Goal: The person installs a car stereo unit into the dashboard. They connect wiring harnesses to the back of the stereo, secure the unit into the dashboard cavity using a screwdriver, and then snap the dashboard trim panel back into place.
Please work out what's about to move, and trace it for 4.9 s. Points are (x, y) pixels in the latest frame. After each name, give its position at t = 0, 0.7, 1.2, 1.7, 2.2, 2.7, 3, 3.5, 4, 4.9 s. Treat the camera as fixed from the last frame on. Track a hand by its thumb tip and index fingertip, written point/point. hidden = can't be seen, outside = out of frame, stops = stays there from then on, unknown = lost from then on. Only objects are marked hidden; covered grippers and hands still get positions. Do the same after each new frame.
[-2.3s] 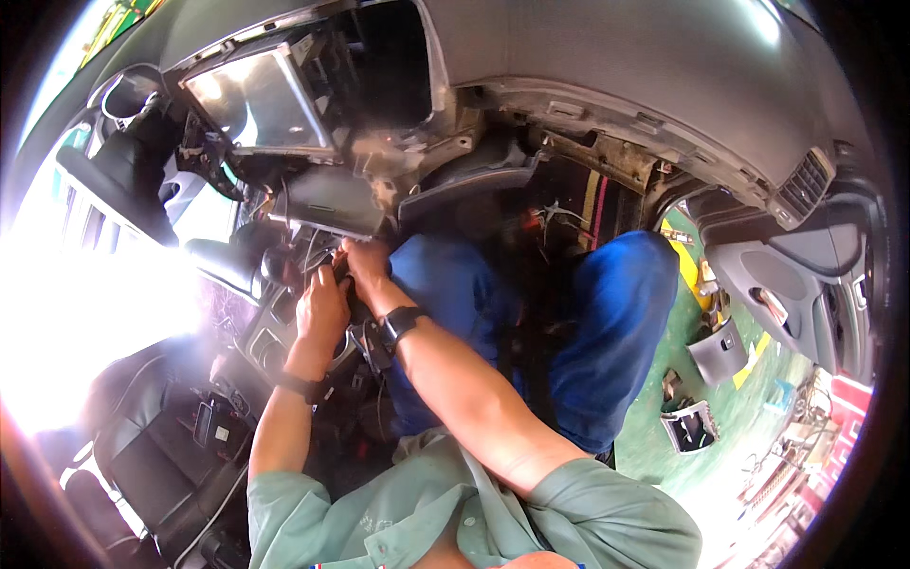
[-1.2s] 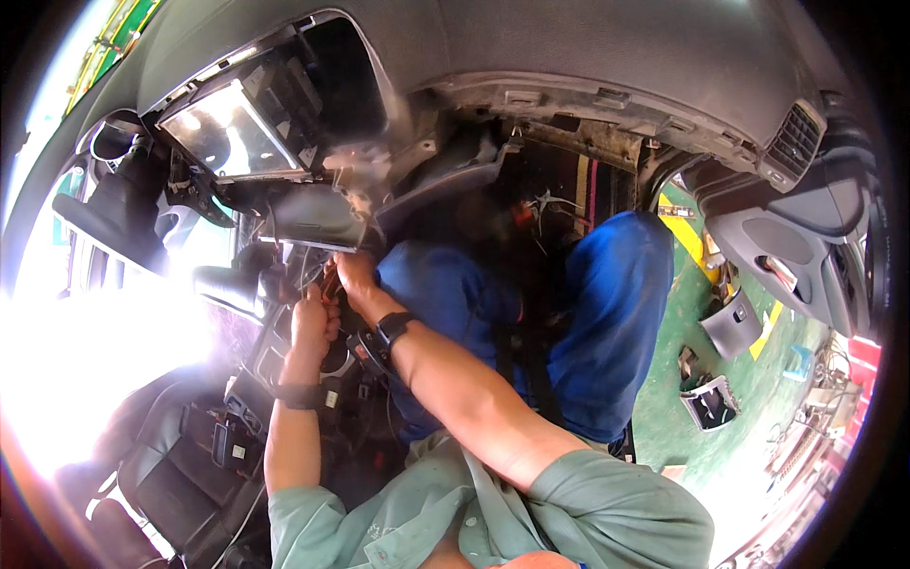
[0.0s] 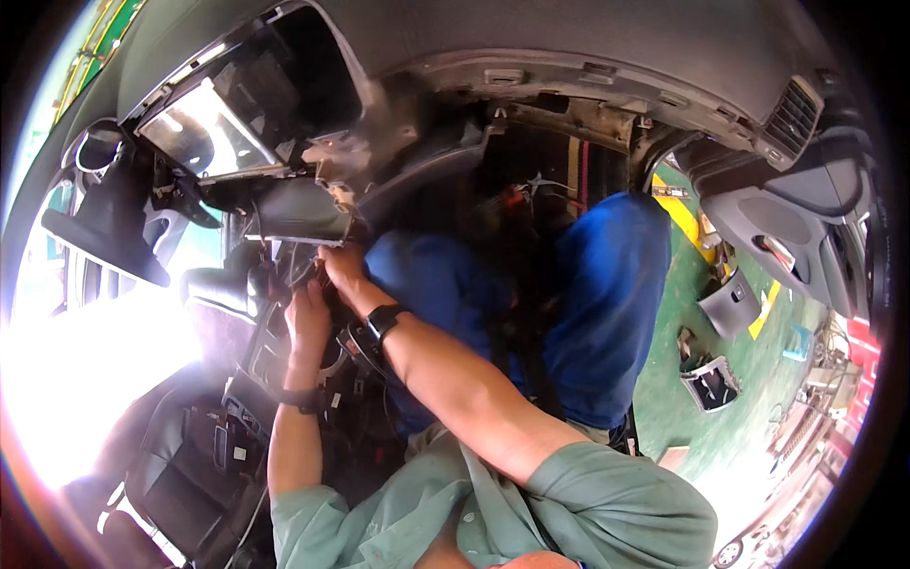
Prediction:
black and orange socket screwdriver: (318, 273) (325, 257) (346, 276) hidden hidden hidden hidden hidden (354, 301) (512, 302)
left hand: (316, 281)/(316, 292) (321, 259)/(327, 280) (321, 234)/(333, 234) (332, 224)/(345, 218) (344, 234)/(347, 229) (325, 225)/(343, 217) (324, 222)/(342, 214) (335, 218)/(345, 215) (356, 235)/(358, 235) (344, 246)/(343, 240)
right hand: (321, 248)/(319, 254) (332, 255)/(333, 255) (332, 245)/(337, 251) (345, 248)/(339, 251) (353, 249)/(360, 244) (331, 254)/(337, 244) (333, 253)/(334, 244) (340, 256)/(345, 255) (341, 306)/(344, 288) (533, 330)/(503, 295)

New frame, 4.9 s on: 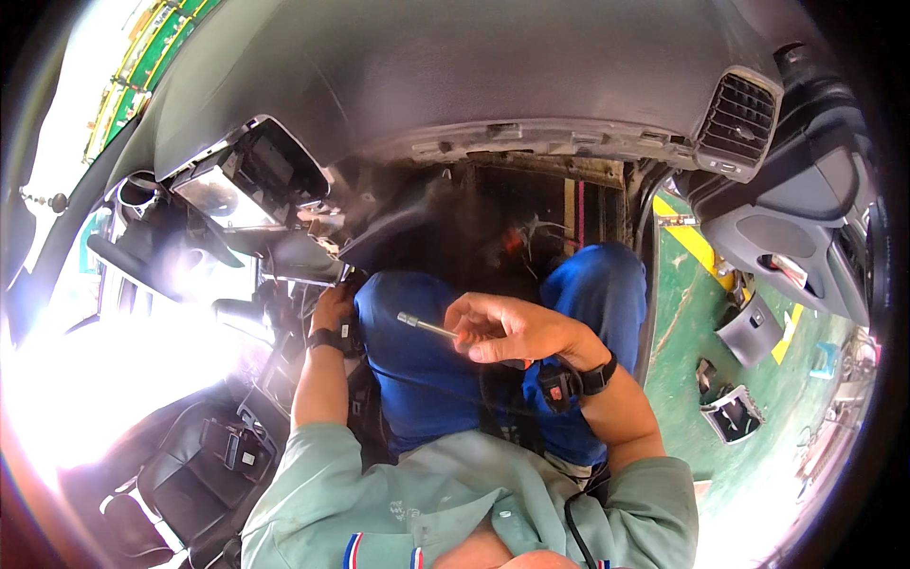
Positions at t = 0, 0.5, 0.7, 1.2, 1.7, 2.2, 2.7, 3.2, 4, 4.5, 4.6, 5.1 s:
black and orange socket screwdriver: (458, 336) (455, 338) (451, 337) (456, 326) (454, 326) (450, 326) (447, 328) (449, 325) (593, 260) (619, 259) (614, 257) (427, 302)
left hand: (351, 290)/(351, 285) (349, 296)/(349, 290) (354, 297)/(351, 291) (352, 295)/(350, 291) (352, 287)/(355, 290) (348, 298)/(350, 290) (339, 293)/(342, 282) (342, 289)/(344, 278) (340, 299)/(343, 303) (494, 240)/(480, 228) (480, 263)/(468, 247) (451, 354)/(434, 330)
right hand: (474, 360)/(452, 330) (470, 360)/(447, 332) (466, 359)/(445, 331) (469, 348)/(452, 322) (466, 348)/(448, 321) (459, 346)/(441, 321) (451, 347)/(435, 321) (452, 343)/(438, 318) (603, 285)/(578, 259) (626, 238)/(611, 232) (627, 231)/(609, 232) (421, 308)/(415, 308)

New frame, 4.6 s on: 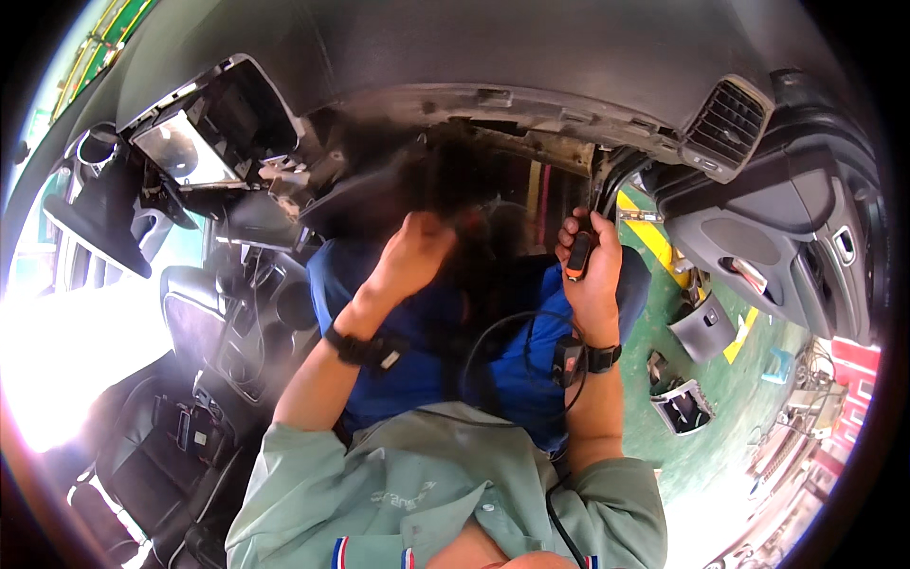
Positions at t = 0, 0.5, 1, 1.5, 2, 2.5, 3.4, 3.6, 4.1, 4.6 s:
black and orange socket screwdriver: (583, 239) (390, 270) (263, 309) (271, 285) (217, 316) (209, 298) (264, 283) (264, 283) (272, 270) (272, 267)
left hand: (444, 235)/(433, 218) (412, 327)/(395, 300) (271, 324)/(270, 322) (273, 299)/(268, 297) (214, 337)/(217, 328) (207, 314)/(216, 311) (271, 291)/(269, 295) (273, 290)/(271, 295) (276, 289)/(273, 291) (279, 294)/(273, 292)
right hand: (599, 215)/(579, 214) (384, 276)/(377, 277) (284, 292)/(296, 289) (306, 253)/(315, 248) (279, 268)/(270, 256) (263, 292)/(244, 271) (306, 244)/(304, 237) (304, 240)/(305, 238) (278, 259)/(287, 265) (286, 254)/(289, 259)

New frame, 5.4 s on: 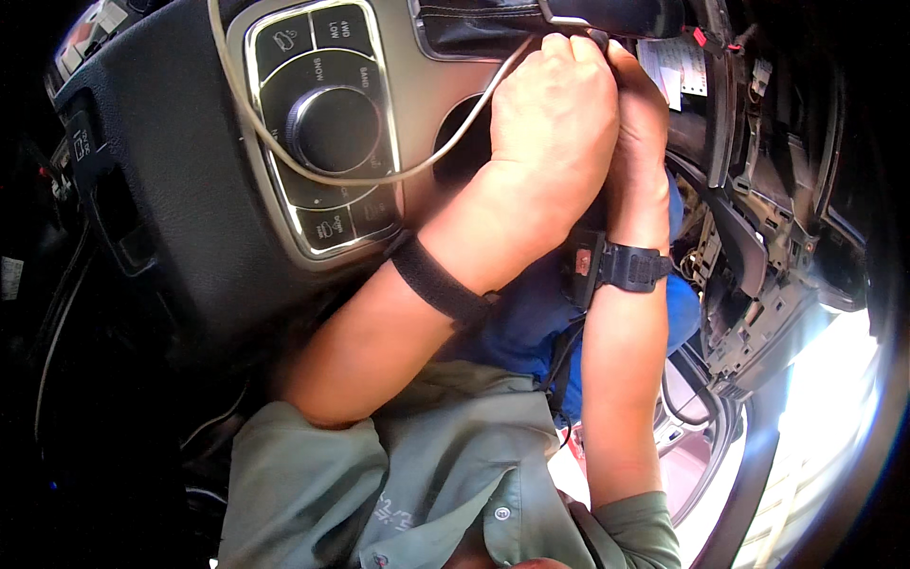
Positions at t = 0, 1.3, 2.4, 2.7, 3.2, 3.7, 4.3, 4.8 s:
black and orange socket screwdriver: (599, 40) (557, 44) (561, 43) (567, 48) (561, 47) (560, 34) (558, 27) (556, 8)
left hand: (578, 83)/(578, 64) (585, 28)/(529, 31) (589, 33)/(517, 44) (571, 42)/(547, 26) (577, 38)/(545, 24) (580, 41)/(528, 32) (557, 39)/(521, 19) (559, 17)/(494, 19)
right hand: (612, 49)/(587, 44) (563, 1)/(567, 10) (577, 2)/(563, 8) (576, 0)/(559, 7) outside/(554, 7) outside/(545, 6) (582, 5)/(557, 14) outside/(538, 11)

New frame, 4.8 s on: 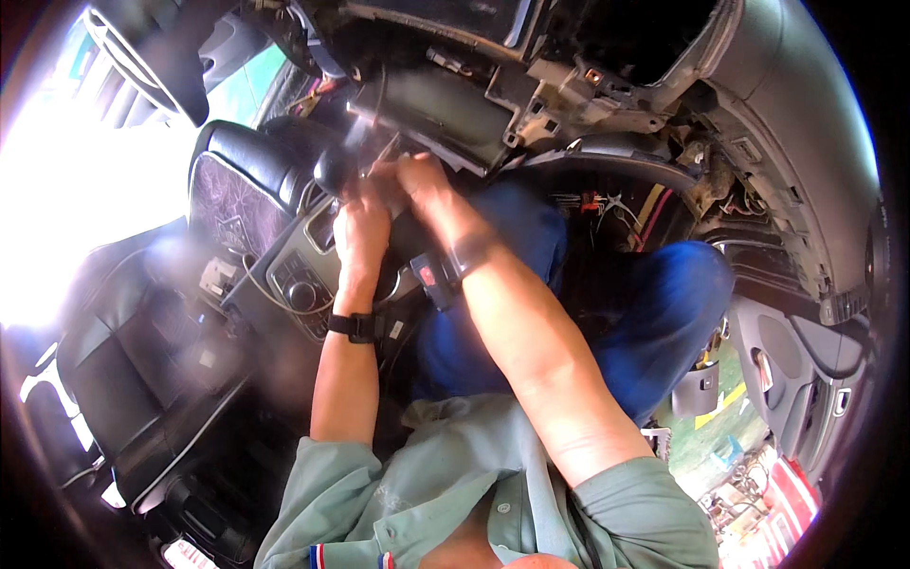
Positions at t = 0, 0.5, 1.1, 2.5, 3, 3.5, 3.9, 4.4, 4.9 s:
left hand: (373, 179)/(373, 195) (368, 175)/(384, 205) (371, 183)/(360, 177) (379, 178)/(370, 192) (380, 184)/(374, 171) (377, 182)/(369, 187) (384, 184)/(376, 192) (384, 187)/(377, 181) (372, 182)/(378, 199)

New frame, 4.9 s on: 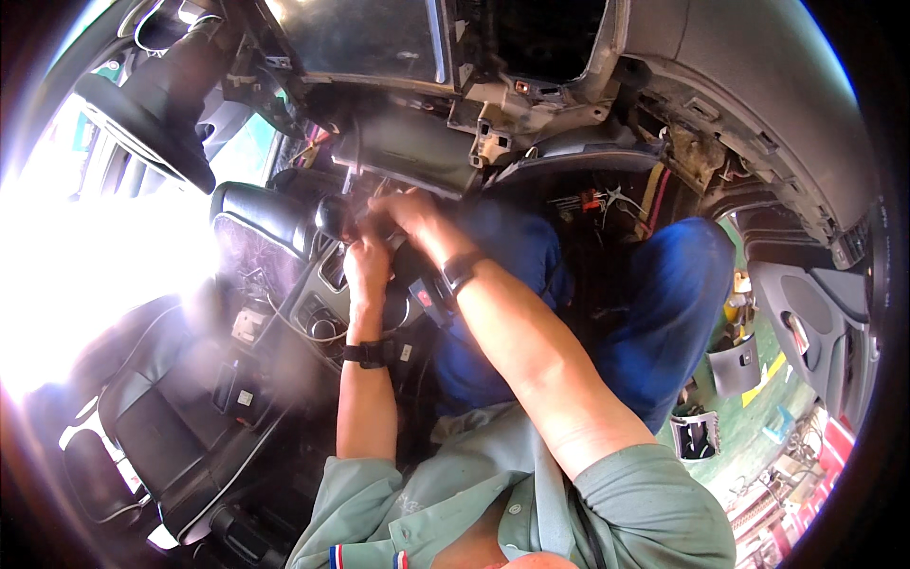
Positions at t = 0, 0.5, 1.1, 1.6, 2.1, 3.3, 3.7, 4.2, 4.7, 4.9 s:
black and orange socket screwdriver: (375, 206) (379, 205) (386, 217) (392, 215) (401, 215) (399, 208) (385, 209) (387, 217) (382, 217) (377, 220)
left hand: (370, 223)/(380, 238) (375, 225)/(370, 230) (375, 222)/(384, 230) (381, 222)/(390, 233) (386, 220)/(392, 227) (407, 355)/(386, 348) (391, 227)/(379, 226) (382, 227)/(381, 236) (383, 222)/(383, 234) (382, 213)/(393, 228)

